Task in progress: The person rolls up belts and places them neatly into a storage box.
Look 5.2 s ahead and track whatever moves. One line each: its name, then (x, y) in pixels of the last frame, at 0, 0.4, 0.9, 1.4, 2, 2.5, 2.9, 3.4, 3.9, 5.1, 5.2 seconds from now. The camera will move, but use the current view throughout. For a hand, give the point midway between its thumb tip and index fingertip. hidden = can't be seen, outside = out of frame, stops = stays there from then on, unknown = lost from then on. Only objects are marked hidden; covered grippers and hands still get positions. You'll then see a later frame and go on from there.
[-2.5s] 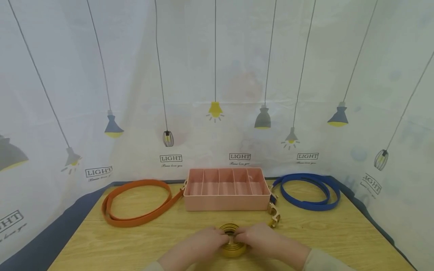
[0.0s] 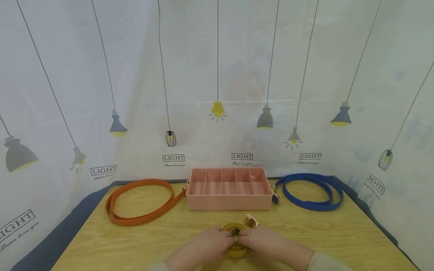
yellow belt: (235, 240) (235, 240) (236, 238) (236, 238) (237, 238) (236, 227) (229, 208) (212, 185) (199, 174) (198, 179) (198, 179)
left hand: (231, 242) (228, 241) (231, 242) (229, 243) (233, 244) (233, 229) (226, 208) (211, 185) (200, 176) (198, 180) (198, 180)
right hand: (240, 242) (243, 239) (241, 239) (241, 241) (242, 241) (242, 214) (232, 219) (215, 197) (203, 183) stops

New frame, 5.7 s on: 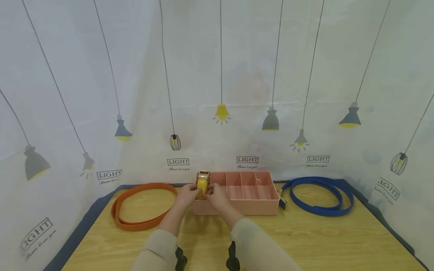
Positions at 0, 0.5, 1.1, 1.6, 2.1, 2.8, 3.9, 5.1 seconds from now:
left hand: (203, 186) (200, 190) (201, 194) (202, 193) (201, 191) (202, 191) (195, 199) (151, 222)
right hand: (208, 189) (205, 190) (206, 191) (206, 191) (207, 191) (206, 192) (218, 197) (236, 225)

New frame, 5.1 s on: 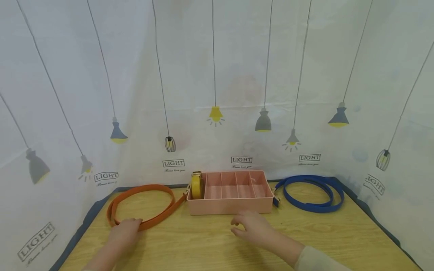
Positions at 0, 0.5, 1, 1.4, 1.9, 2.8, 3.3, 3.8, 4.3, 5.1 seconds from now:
orange belt: (142, 209) (138, 215) (139, 219) (140, 223) (146, 228) (159, 237) (177, 240) (194, 241) stops
left hand: (147, 223) (150, 228) (149, 234) (144, 243) (148, 251) (178, 266) (187, 267) (179, 253) (188, 253) (201, 267)
right hand: (231, 223) (233, 226) (234, 227) (234, 226) (228, 226) (198, 245) (209, 254) (226, 250) (247, 243) (271, 239)

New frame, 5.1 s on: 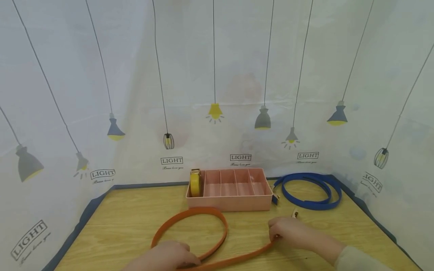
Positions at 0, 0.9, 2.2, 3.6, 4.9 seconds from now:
orange belt: (195, 241) (195, 246) (242, 258) (229, 259) (229, 255)
left hand: (200, 265) (200, 236) (170, 218) (141, 220) (156, 217)
right hand: (270, 236) (262, 245) (262, 238) (284, 222) (283, 189)

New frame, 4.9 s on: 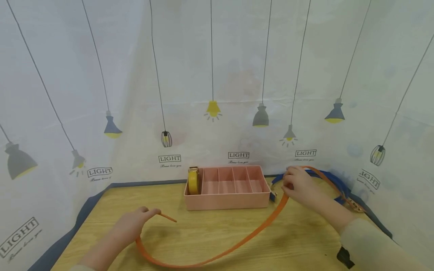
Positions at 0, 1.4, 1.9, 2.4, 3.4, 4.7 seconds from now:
orange belt: (227, 252) (275, 250) (280, 250) (280, 251) (233, 213) (237, 199)
right hand: (280, 186) (260, 190) (256, 190) (269, 177) (252, 176) (272, 196)

